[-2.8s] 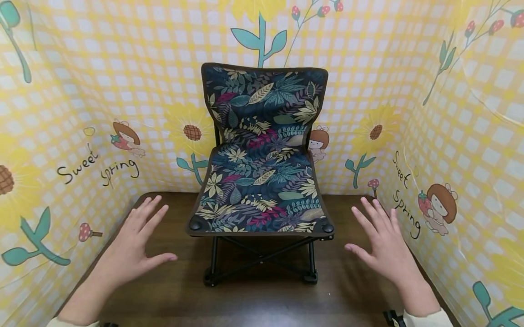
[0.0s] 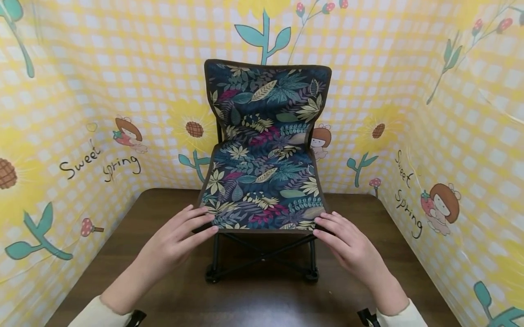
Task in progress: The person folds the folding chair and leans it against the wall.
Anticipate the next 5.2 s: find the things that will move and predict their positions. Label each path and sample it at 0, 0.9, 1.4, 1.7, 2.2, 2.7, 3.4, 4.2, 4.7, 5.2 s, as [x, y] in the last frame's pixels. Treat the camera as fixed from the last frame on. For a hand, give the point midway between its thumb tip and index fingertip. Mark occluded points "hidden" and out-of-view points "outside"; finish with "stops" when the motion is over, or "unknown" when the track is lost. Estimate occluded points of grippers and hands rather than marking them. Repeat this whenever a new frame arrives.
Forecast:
left hand: [201, 230] [201, 231] [201, 230] [201, 228] [202, 220] [203, 218] [206, 216] [210, 209] [213, 207] [215, 203]
right hand: [309, 234] [312, 231] [311, 230] [312, 231] [307, 224] [304, 222] [303, 217] [299, 211] [297, 209] [295, 205]

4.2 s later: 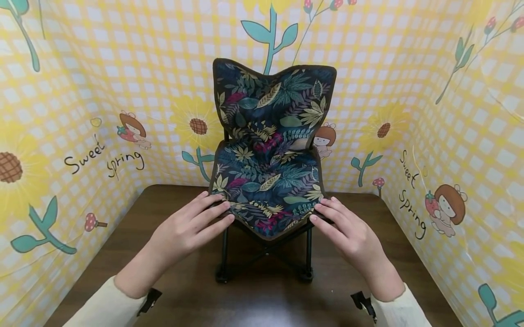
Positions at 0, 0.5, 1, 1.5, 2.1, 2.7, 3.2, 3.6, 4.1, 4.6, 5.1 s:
left hand: [216, 214] [220, 212] [221, 209] [225, 204] [228, 200] [233, 197] [237, 197] [240, 194] [245, 193] [249, 192] [253, 191]
right hand: [309, 217] [307, 214] [305, 211] [304, 206] [301, 203] [300, 200] [297, 198] [295, 195] [293, 192] [290, 189] [288, 187]

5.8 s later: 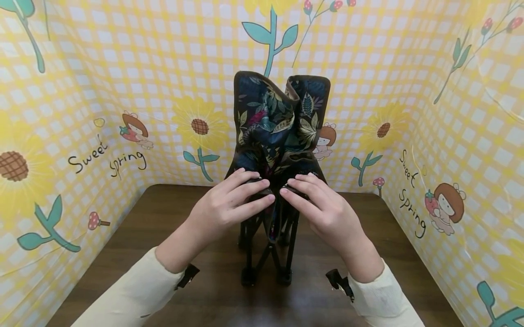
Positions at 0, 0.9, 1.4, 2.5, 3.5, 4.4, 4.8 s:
left hand: [257, 195] [259, 192] [261, 191] [259, 190] [256, 191] [250, 191] [244, 189]
right hand: [283, 191] [278, 187] [276, 184] [275, 185] [280, 189] [287, 191] [294, 191]

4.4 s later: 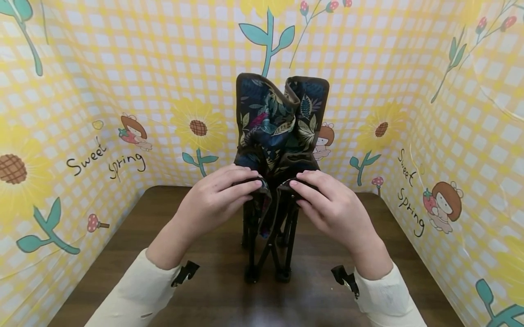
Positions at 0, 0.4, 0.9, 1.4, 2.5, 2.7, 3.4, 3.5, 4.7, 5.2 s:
left hand: [248, 191] [242, 189] [236, 187] [228, 195] [223, 220] [223, 223] [233, 233] [234, 234] [243, 242] [244, 243]
right hand: [285, 190] [292, 191] [306, 189] [314, 195] [314, 218] [310, 221] [296, 229] [294, 231] [285, 241] [283, 244]

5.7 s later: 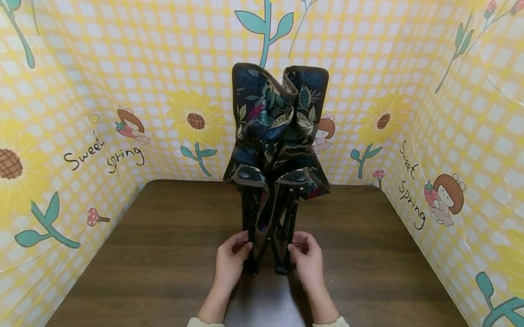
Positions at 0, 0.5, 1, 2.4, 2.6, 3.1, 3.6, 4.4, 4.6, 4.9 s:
leaf-patterned folding chair: [274, 156] [275, 156] [276, 153] [276, 146] [276, 146] [275, 144] [275, 142] stops
left hand: [243, 237] [244, 235] [244, 231] [246, 220] [246, 219] [246, 214] [246, 211] [246, 207] stops
right hand: [282, 239] [281, 238] [282, 233] [280, 222] [280, 222] [279, 216] [279, 212] [278, 207] stops

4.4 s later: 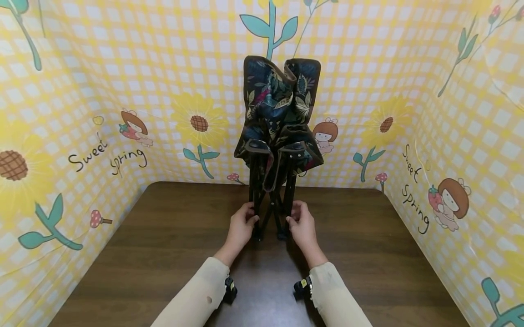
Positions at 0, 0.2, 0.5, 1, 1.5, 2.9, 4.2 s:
leaf-patterned folding chair: [277, 141] [277, 140] [276, 141] [276, 139] [276, 138] [275, 133] [273, 130]
left hand: [249, 209] [249, 208] [249, 207] [249, 205] [248, 202] [248, 196] [246, 191]
right hand: [281, 209] [281, 208] [281, 208] [280, 205] [280, 202] [278, 194] [276, 191]

